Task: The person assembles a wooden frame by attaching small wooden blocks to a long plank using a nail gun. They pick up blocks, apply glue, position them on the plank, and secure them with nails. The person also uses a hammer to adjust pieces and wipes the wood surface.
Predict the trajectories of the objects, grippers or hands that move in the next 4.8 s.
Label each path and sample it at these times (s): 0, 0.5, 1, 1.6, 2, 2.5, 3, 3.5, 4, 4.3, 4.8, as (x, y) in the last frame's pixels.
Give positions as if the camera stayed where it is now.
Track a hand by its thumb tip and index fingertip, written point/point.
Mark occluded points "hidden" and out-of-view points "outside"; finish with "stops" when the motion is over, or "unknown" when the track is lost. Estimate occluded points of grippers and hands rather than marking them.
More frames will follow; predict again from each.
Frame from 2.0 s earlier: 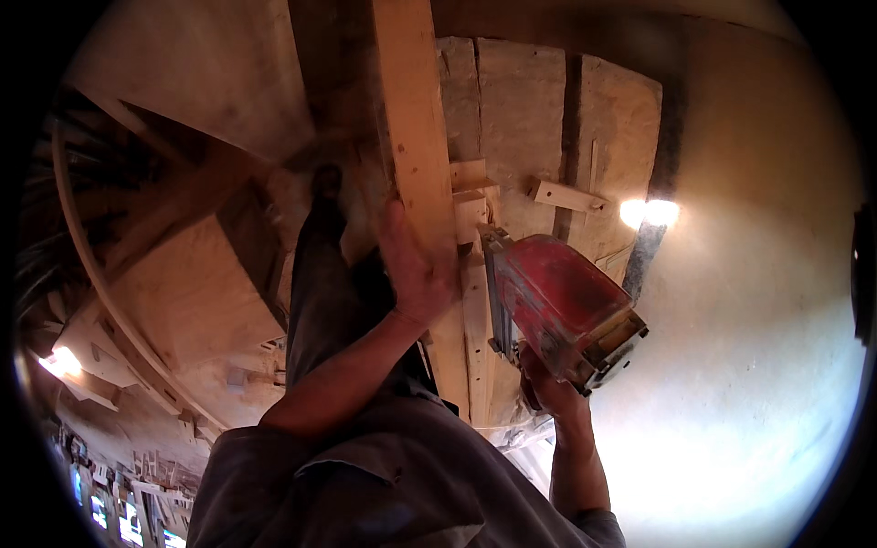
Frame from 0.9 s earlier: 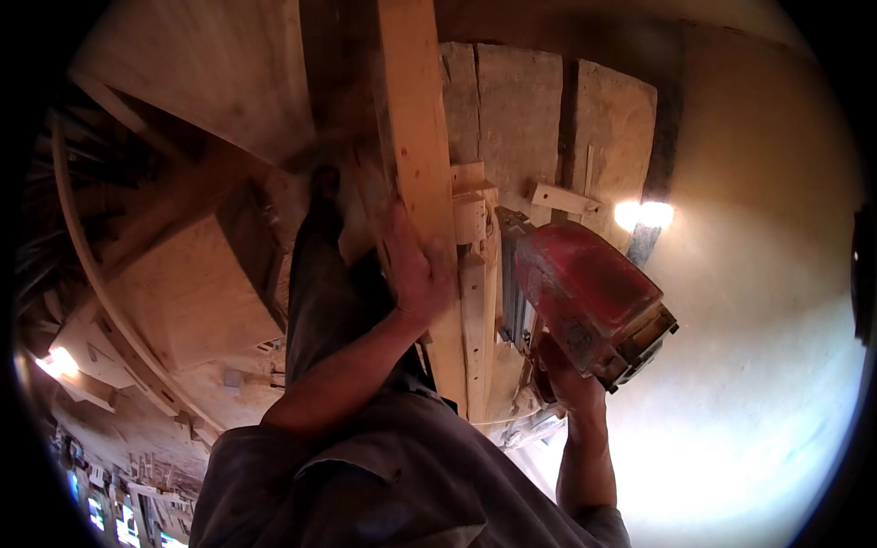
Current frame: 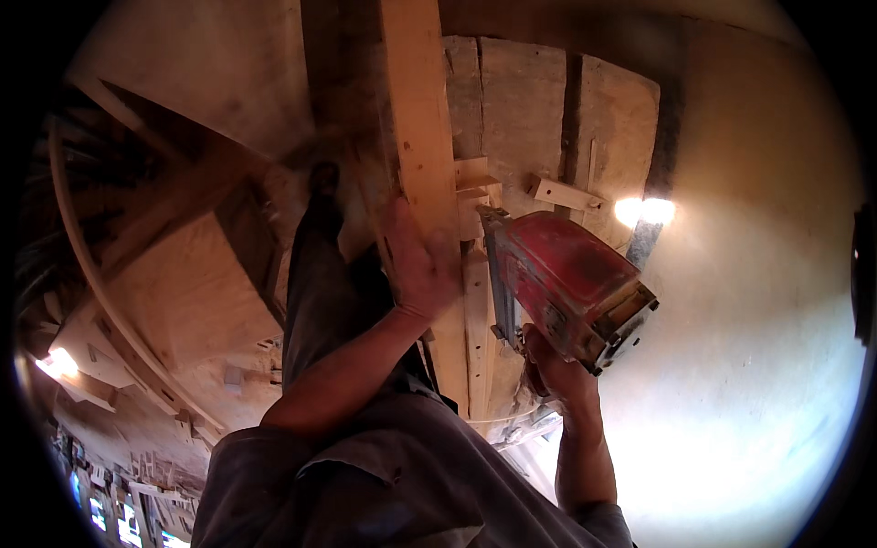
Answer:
red pneumatic nail gun: (562, 290) (559, 292) (559, 349) (507, 378) (508, 386) (507, 397) stops
long wooden plank with side strip: (433, 226) (428, 228) (431, 238) (418, 272) (410, 283) (415, 274) (422, 290) (429, 324) (409, 310) (393, 288) (388, 277)
left hand: (439, 233)/(405, 198) (437, 237)/(403, 201) (430, 225)/(389, 192) (424, 232)/(375, 199) (425, 241)/(372, 200) (392, 164)/(370, 125) (422, 250)/(419, 215) (431, 273)/(427, 252) (400, 266)/(396, 210) (411, 262)/(402, 217) (401, 274)/(379, 239)
right hand: (529, 332)/(531, 332) (541, 327)/(538, 314) (539, 368)/(539, 366) (498, 395)/(523, 381) (494, 404)/(519, 391) (433, 408)/(447, 404) (439, 402)/(445, 397) (427, 383)/(438, 380) (416, 358)/(419, 354) (438, 401)/(448, 389) (486, 447)/(486, 445)

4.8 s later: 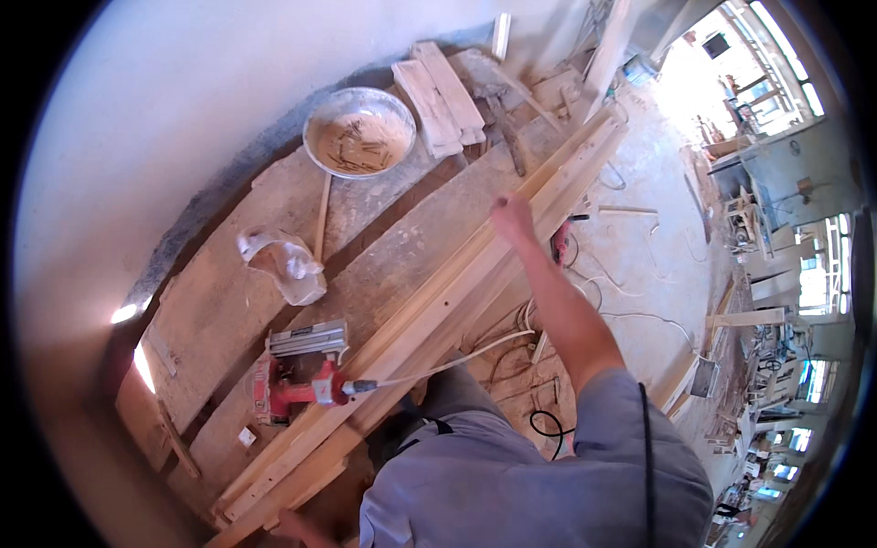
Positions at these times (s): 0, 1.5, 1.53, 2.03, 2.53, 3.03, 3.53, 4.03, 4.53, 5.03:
long wooden plank with side strip: (304, 479) (290, 485) (291, 490) (258, 501) (253, 503) (250, 504) (251, 503) (251, 506) (253, 502) (249, 518)
claw hammer: (507, 133) (479, 202) (459, 205) (191, 446) (207, 502) (201, 506) (187, 497) (203, 503) (209, 464) (162, 372)
left hand: (280, 504)/(273, 521) (258, 498)/(268, 523) (255, 498)/(265, 519) (252, 488)/(266, 511) (252, 488)/(264, 511) (252, 489)/(262, 512) (250, 488)/(263, 511) (251, 490)/(263, 512) (251, 486)/(259, 509) (237, 514)/(222, 524)
right hand: (496, 204)/(496, 198) (473, 231)/(485, 239) (455, 238)/(466, 247) (204, 457)/(203, 452) (215, 506)/(213, 498) (212, 514)/(209, 500) (208, 514)/(205, 501) (214, 509)/(209, 499) (207, 474)/(205, 469) (154, 375)/(159, 380)

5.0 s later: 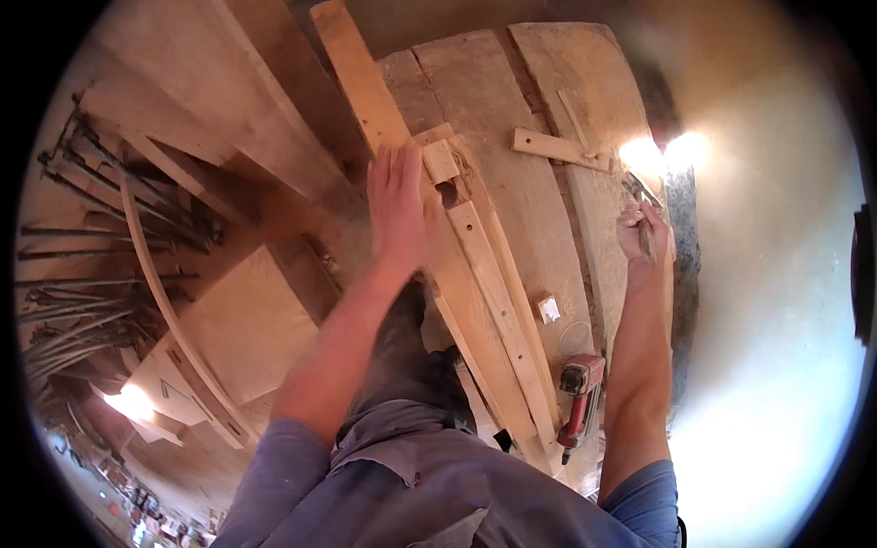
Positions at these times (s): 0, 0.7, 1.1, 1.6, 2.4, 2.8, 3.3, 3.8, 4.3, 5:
long wooden plank with side strip: (437, 247) (441, 259) (460, 285) (472, 280) (430, 269) (506, 251) (543, 220) (538, 208) (542, 215) (547, 250)
claw hammer: (643, 212) (611, 228) stops
thin wooden shim: hidden hidden hidden hidden hidden hidden hidden hidden (410, 209) (448, 250)
left hand: (434, 204)/(416, 148) (430, 189)/(410, 142) (474, 325)/(437, 289) (492, 332)/(449, 295) (440, 304)/(411, 256) (507, 310)/(472, 254) (421, 182)/(395, 143) (437, 201)/(407, 158) (417, 234)/(387, 193) (451, 284)/(427, 229)
right hand: (649, 204)/(640, 203) (527, 362)/(545, 341) (501, 430)/(514, 416) (523, 425)/(524, 417) (481, 418)/(483, 422) (527, 421)/(518, 413) (570, 406)/(566, 399) (570, 404)/(569, 396) (567, 396)/(566, 389) (554, 405)/(551, 398)

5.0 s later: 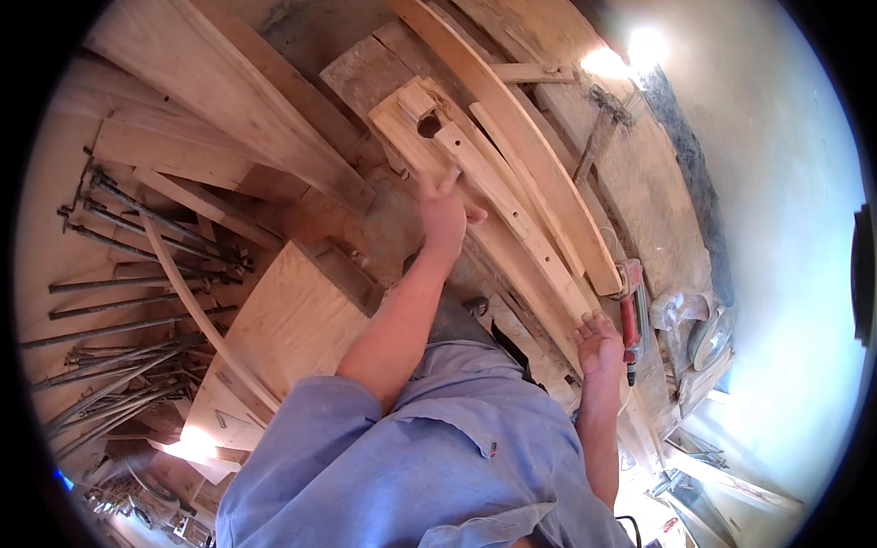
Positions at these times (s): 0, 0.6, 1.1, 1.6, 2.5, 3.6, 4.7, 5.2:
long wooden plank with side strip: (539, 158) (539, 158) (539, 158) (528, 165) (650, 301) (580, 488) (577, 396) (568, 398)
thin wooden shim: (449, 179) (380, 108) hidden hidden hidden hidden hidden hidden
left hand: (459, 206)/(426, 169) (367, 104)/(347, 70) (344, 120)/(351, 89) (463, 86)/(479, 82) (674, 150)/(700, 139) (603, 502)/(622, 500) (624, 446)/(634, 441) (627, 448)/(642, 441)
right hand: (601, 316)/(596, 312) (579, 353)/(575, 349) (546, 380)/(544, 374) (499, 431)/(498, 427) (549, 426)/(551, 416) outside/(597, 547) (632, 461)/(627, 453) (635, 472)/(629, 468)

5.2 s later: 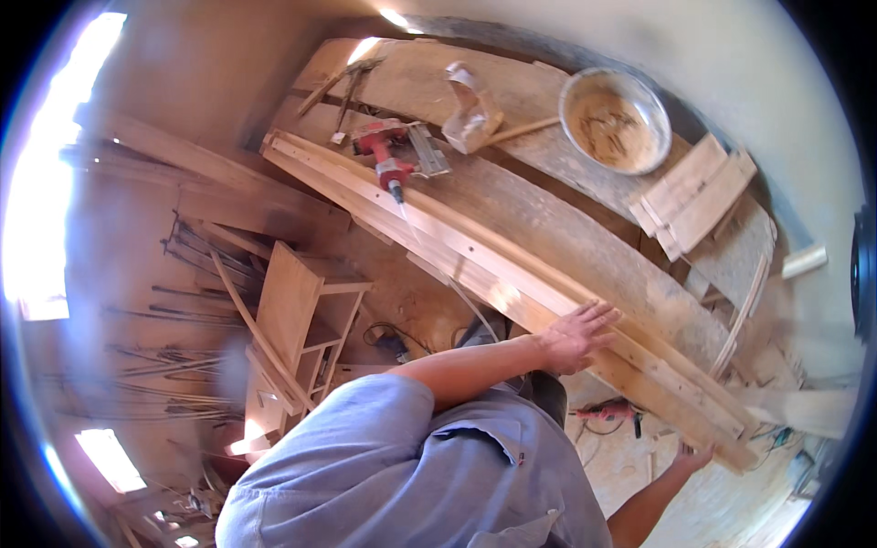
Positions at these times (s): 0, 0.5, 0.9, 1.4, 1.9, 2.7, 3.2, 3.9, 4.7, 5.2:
red pneumatic nail gun: (393, 151) (393, 151) (393, 151) (392, 146) (450, 220) (508, 539) (552, 528) (692, 488) (699, 482) (700, 482)
long wooden plank with side strip: (575, 349) (619, 358) stops
small wooden block: (338, 137) (338, 137) (343, 140) (327, 134) (342, 168) (703, 411) (736, 404) (744, 416) (733, 441) (731, 434)
left hand: (584, 353)/(608, 332) (344, 158)/(330, 143) (343, 147)/(331, 130) (333, 142)/(308, 122) (352, 172)/(311, 149) (736, 397)/(726, 404) (727, 431)/(754, 386) (734, 423)/(761, 423) (733, 430)/(743, 449) (727, 430)/(748, 440)
right hand: (714, 442)/(710, 440) (667, 444)/(666, 447) (474, 199)/(479, 184) (391, 173)/(405, 152) (461, 299)/(488, 221) (507, 521)/(516, 526) (547, 515)/(553, 517) (694, 473)/(693, 472) (701, 467)/(696, 466) (703, 466)/(699, 466)

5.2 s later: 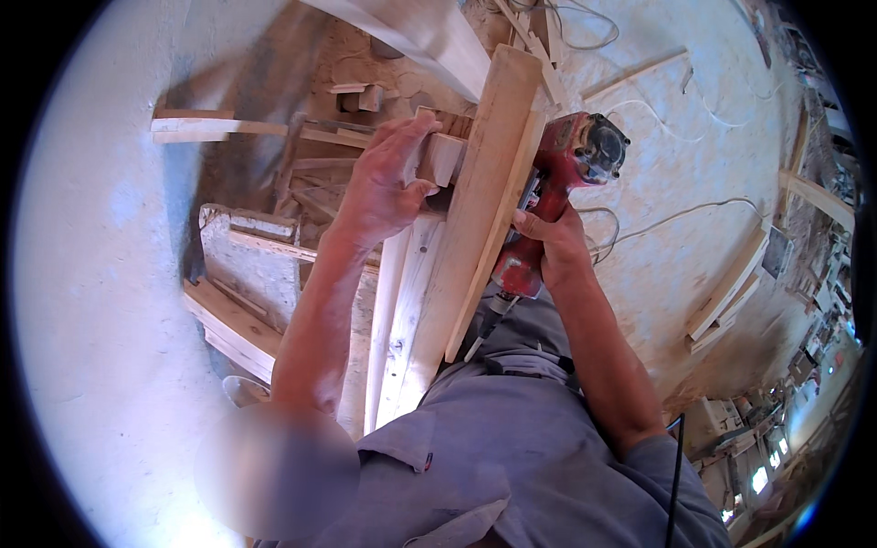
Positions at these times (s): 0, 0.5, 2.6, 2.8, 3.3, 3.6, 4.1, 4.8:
red pneumatic nail gun: (555, 192) (554, 192) (571, 227) (572, 230) (577, 226) (592, 225) (531, 286) (554, 272)
long wooden plank with side strip: (470, 226) (470, 226) (404, 234) (397, 239) (406, 220) (408, 228) (409, 232) (422, 225)
small wooden block: (440, 159) (448, 160) (388, 157) stops
left hand: (431, 185)/(433, 111) (434, 187)/(446, 113) (419, 288)/(409, 272) (412, 297)/(403, 284) (420, 271)/(388, 234) (427, 276)/(367, 228) (426, 286)/(370, 239) (434, 279)/(405, 251)
right hand: (513, 215)/(531, 175) (513, 214)/(528, 177) (553, 228)/(555, 232) (556, 231)/(558, 233) (561, 232)/(566, 231) (557, 258)/(566, 261) (547, 296)/(536, 254) (548, 310)/(547, 290)

